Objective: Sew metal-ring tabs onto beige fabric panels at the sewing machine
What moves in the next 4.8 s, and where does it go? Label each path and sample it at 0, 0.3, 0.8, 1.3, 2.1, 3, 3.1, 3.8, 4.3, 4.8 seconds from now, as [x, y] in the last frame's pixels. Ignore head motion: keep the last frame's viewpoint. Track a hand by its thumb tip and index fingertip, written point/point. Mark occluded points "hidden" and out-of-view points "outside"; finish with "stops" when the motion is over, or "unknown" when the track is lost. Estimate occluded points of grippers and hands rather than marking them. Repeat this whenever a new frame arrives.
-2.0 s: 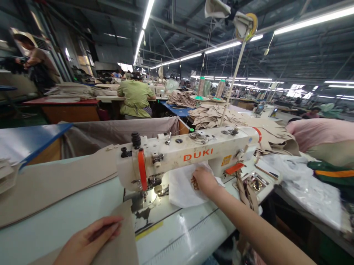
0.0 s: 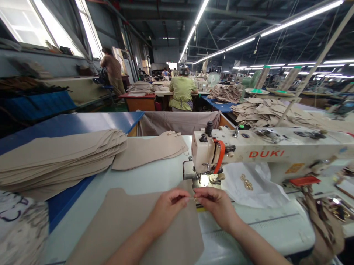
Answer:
small beige fabric tab: [190, 197] [192, 198] [192, 200] [190, 199] [186, 206] [191, 200] [191, 201] [192, 201] [191, 201] [199, 202]
small gold metal ring: [195, 197] [196, 199] [195, 200] [191, 199] [187, 203] [190, 200] [189, 200] [189, 201] [188, 201] [194, 202]
left hand: [189, 199]/[191, 201] [189, 200]/[190, 201] [191, 202]/[192, 205] [192, 201]/[185, 199] [188, 207]/[185, 207] [189, 203]/[186, 202] [189, 203]/[187, 200] [188, 203]/[187, 202] [188, 203]/[186, 202] [185, 197]/[185, 197]
right hand: [196, 200]/[194, 194] [199, 201]/[196, 190] [197, 201]/[195, 193] [193, 200]/[192, 198] [188, 206]/[189, 204] [195, 202]/[194, 208] [195, 203]/[195, 209] [195, 203]/[192, 205] [195, 202]/[190, 205] [202, 205]/[200, 208]

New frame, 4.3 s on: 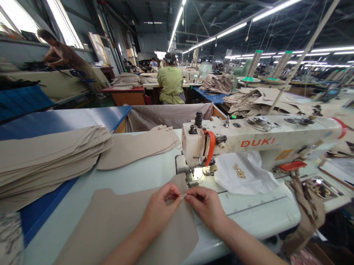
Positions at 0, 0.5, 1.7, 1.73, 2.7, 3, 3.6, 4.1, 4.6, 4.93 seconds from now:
beige fabric panel: [128, 222] [128, 222] [129, 233] [129, 233] [132, 228] [131, 227] [131, 226] [131, 226] [131, 230] [129, 231]
small beige fabric tab: [184, 196] [192, 196] [187, 187] [187, 187] [191, 192] [189, 193] [189, 192] [190, 192] [188, 190] [187, 188]
left hand: [180, 198]/[178, 198] [177, 192]/[178, 193] [185, 192]/[187, 197] [185, 192]/[187, 197] [185, 190]/[188, 193] [186, 191]/[188, 193] [188, 189]/[190, 191] [188, 190]/[190, 192] [188, 190]/[189, 192] [185, 192]/[190, 191]
right hand: [188, 197]/[183, 199] [195, 198]/[193, 202] [189, 191]/[187, 196] [189, 191]/[187, 196] [193, 215]/[194, 211] [189, 216]/[190, 215] [189, 217]/[189, 215] [190, 216]/[189, 215] [190, 208]/[189, 207] [189, 203]/[187, 199]

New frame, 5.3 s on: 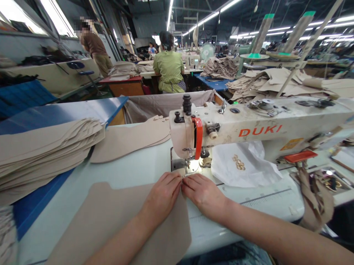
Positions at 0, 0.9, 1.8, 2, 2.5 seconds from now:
beige fabric panel: [124, 219] [142, 196] [142, 191] [142, 196] [137, 198]
small beige fabric tab: [183, 178] [190, 166] stops
left hand: [181, 183]/[185, 182] [188, 167]/[192, 167] [186, 167]/[189, 166] [185, 169]/[189, 166] [182, 176]/[190, 169]
right hand: [184, 194]/[182, 190] [191, 176]/[190, 177] [189, 176]/[189, 175] [189, 177]/[189, 175] [190, 182]/[190, 180]

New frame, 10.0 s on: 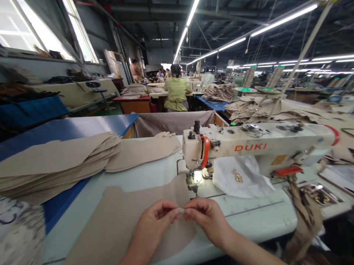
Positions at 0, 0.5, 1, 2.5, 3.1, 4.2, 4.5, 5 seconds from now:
small beige fabric tab: [181, 211] [199, 199] [191, 187] [192, 186] [194, 193] [191, 193] [188, 193] [188, 199]
small gold metal ring: hidden hidden hidden [221, 175] [201, 193] [192, 193] [192, 192] [188, 196]
left hand: [181, 210]/[177, 211] [198, 199]/[200, 202] [194, 187]/[192, 192] [192, 188]/[193, 189] [193, 193]/[194, 196] [192, 190]/[189, 194] [192, 193]/[191, 192] [187, 204]/[185, 201]
right hand: [184, 211]/[182, 217] [201, 200]/[198, 201] [241, 170]/[235, 170] [228, 178]/[220, 178] [201, 193]/[201, 193] [192, 195]/[193, 196] [192, 191]/[193, 193] [189, 207]/[190, 200]

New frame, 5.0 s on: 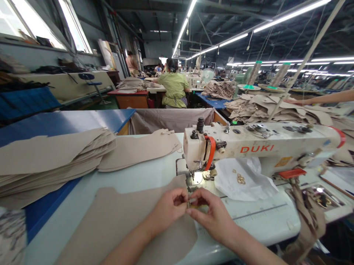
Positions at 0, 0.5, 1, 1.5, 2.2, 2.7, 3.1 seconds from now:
beige fabric panel: [130, 223] [130, 223] [130, 223] [130, 223] [130, 223] [130, 223] [132, 233]
small beige fabric tab: [188, 203] [189, 202] [191, 201] [192, 196] [194, 198] [195, 201] [189, 193]
small gold metal ring: [188, 200] [188, 201] [189, 200] [190, 198] [192, 199] [190, 201] [184, 193]
left hand: [187, 208]/[185, 206] [187, 206]/[184, 204] [191, 203]/[187, 199] [190, 201]/[188, 201] [192, 200]/[194, 202] [180, 188]/[182, 180] [181, 203]/[182, 184]
right hand: [189, 212]/[190, 204] [195, 206]/[193, 210] [195, 203]/[196, 207] [194, 201]/[194, 201] [196, 200]/[194, 200] [198, 202]/[197, 207] [191, 196]/[190, 197]

